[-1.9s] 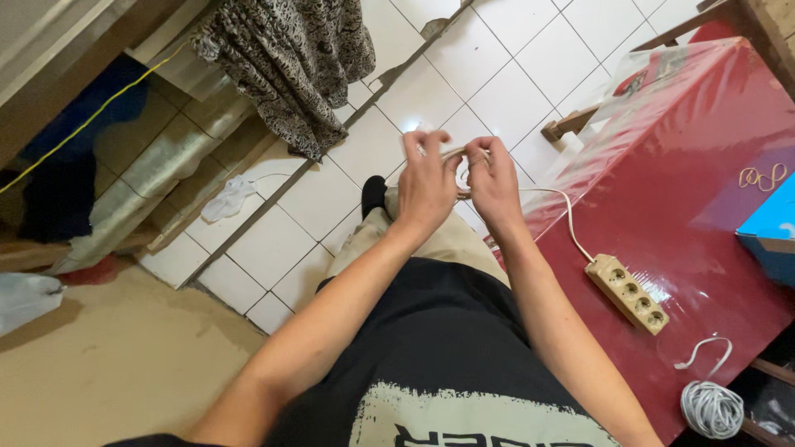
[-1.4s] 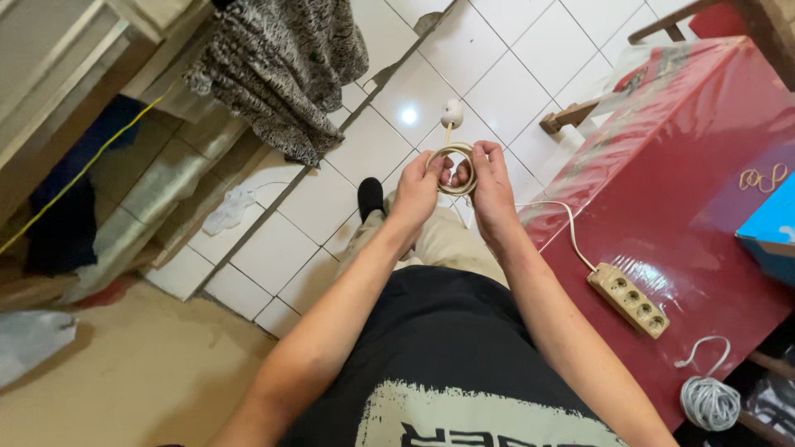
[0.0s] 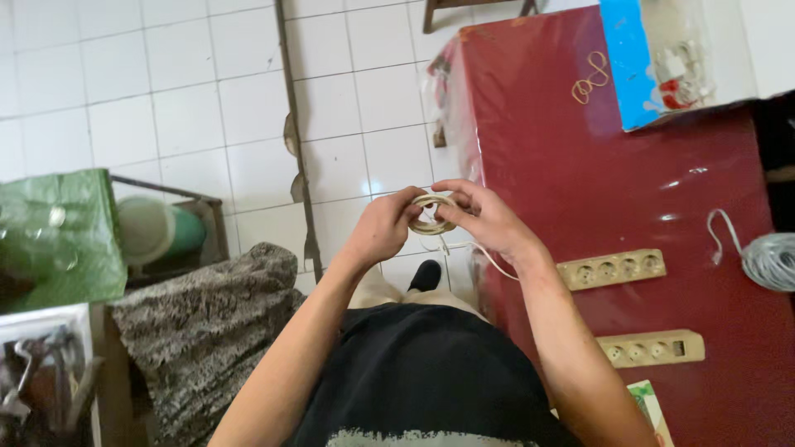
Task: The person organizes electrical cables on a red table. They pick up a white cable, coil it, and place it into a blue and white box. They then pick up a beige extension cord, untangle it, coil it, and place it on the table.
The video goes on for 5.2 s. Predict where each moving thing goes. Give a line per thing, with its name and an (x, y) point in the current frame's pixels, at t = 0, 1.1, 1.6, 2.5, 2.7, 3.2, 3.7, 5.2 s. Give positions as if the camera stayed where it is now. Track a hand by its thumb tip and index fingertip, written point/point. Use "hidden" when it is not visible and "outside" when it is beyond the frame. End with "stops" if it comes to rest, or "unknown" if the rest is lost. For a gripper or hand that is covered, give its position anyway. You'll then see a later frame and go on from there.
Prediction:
beige extension cord with white plug and four-socket strip: (431, 215) (477, 199) (564, 193) (560, 217) (562, 222) (565, 239) (590, 224) (577, 218)
left hand: (419, 209)/(427, 200) (468, 182)/(486, 172) (535, 201)/(539, 221) (558, 228)/(565, 196) (567, 208)/(563, 191) (567, 222)/(556, 220) (595, 215)/(596, 215) (580, 210)/(573, 209)
right hand: (441, 209)/(434, 193) (474, 173)/(485, 169) (612, 190)/(607, 189) (556, 223)/(564, 199) (575, 212)/(566, 204) (565, 237)/(556, 231) (630, 218)/(598, 227) (614, 202)/(583, 213)

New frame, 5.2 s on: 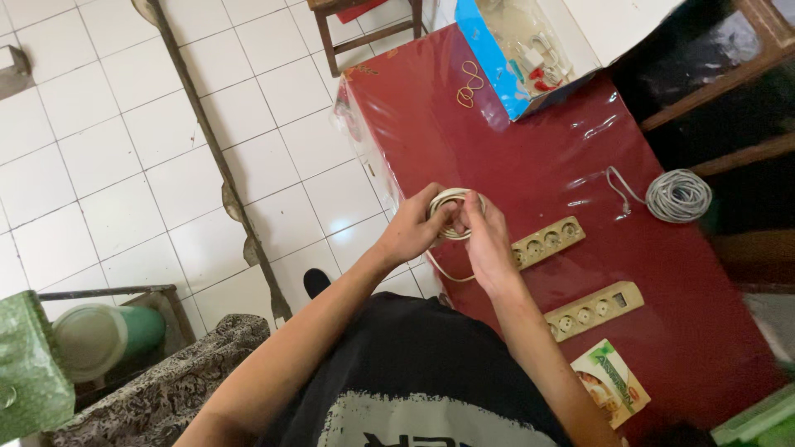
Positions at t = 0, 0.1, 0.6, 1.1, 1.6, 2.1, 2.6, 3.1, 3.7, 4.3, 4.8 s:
beige extension cord with white plug and four-socket strip: (452, 212) (453, 207) (452, 223) (506, 202) (537, 219) (571, 216) (471, 237) (471, 214) (436, 223) (434, 237) (439, 246)
left hand: (451, 205)/(449, 205) (452, 204)/(451, 208) (443, 210)/(437, 207) (416, 223)/(411, 224) (353, 259)/(353, 268) (324, 253)/(328, 252) (473, 229)/(479, 220) (448, 218)/(462, 240) (429, 215)/(437, 213) (426, 233)/(423, 222) (441, 234)/(432, 206)
right hand: (475, 190)/(456, 207) (480, 187)/(463, 204) (448, 201)/(442, 210) (538, 178)/(526, 203) (570, 206)/(550, 218) (602, 201)/(582, 211) (477, 221)/(470, 231) (502, 200)/(486, 216) (460, 209)/(437, 213) (443, 240)/(460, 196) (438, 245)/(433, 233)

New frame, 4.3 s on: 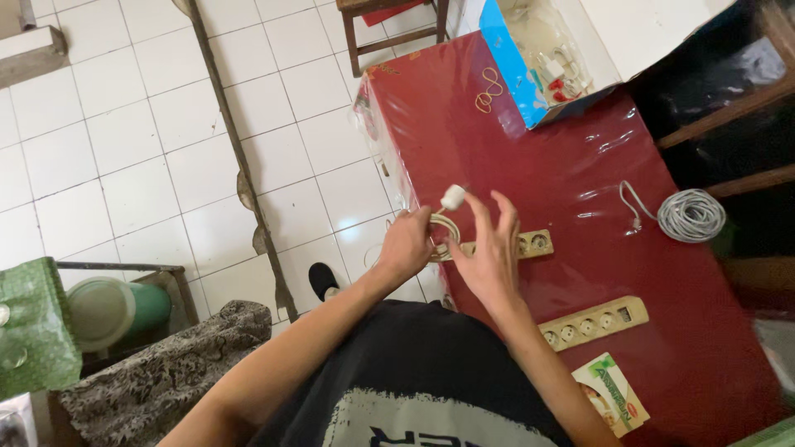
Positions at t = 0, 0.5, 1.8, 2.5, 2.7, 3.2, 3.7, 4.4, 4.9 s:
beige extension cord with white plug and four-socket strip: (441, 236) (445, 245) (449, 238) (447, 248) (447, 237) (444, 241) (440, 228) (445, 232) (433, 219)
left hand: (433, 231)/(432, 220) (448, 233)/(442, 205) (449, 225)/(446, 188) (440, 233)/(447, 206) (440, 224)/(442, 195) (429, 230)/(440, 209) (429, 221)/(429, 212) (435, 218)/(417, 197) (424, 213)/(425, 214)
right hand: (450, 239)/(471, 196) (445, 244)/(440, 232) (465, 208)/(453, 232) (450, 210)/(442, 236) (456, 211)/(440, 225) (451, 217)/(443, 234) (469, 205)/(448, 223) (446, 213)/(444, 211) (450, 204)/(437, 201)

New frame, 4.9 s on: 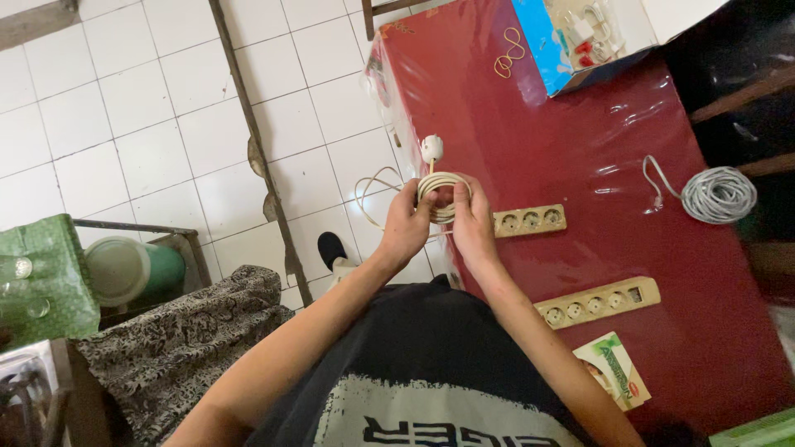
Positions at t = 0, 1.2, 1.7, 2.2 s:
beige extension cord with white plug and four-socket strip: (442, 199) (407, 211) (457, 251) (599, 309)
left hand: (433, 192)/(434, 194) (398, 206)/(402, 181) (380, 217)/(383, 212) (402, 220)/(395, 207)
right hand: (461, 183)/(447, 180) (409, 205)/(406, 193) (471, 237)/(471, 231) (620, 305)/(625, 302)

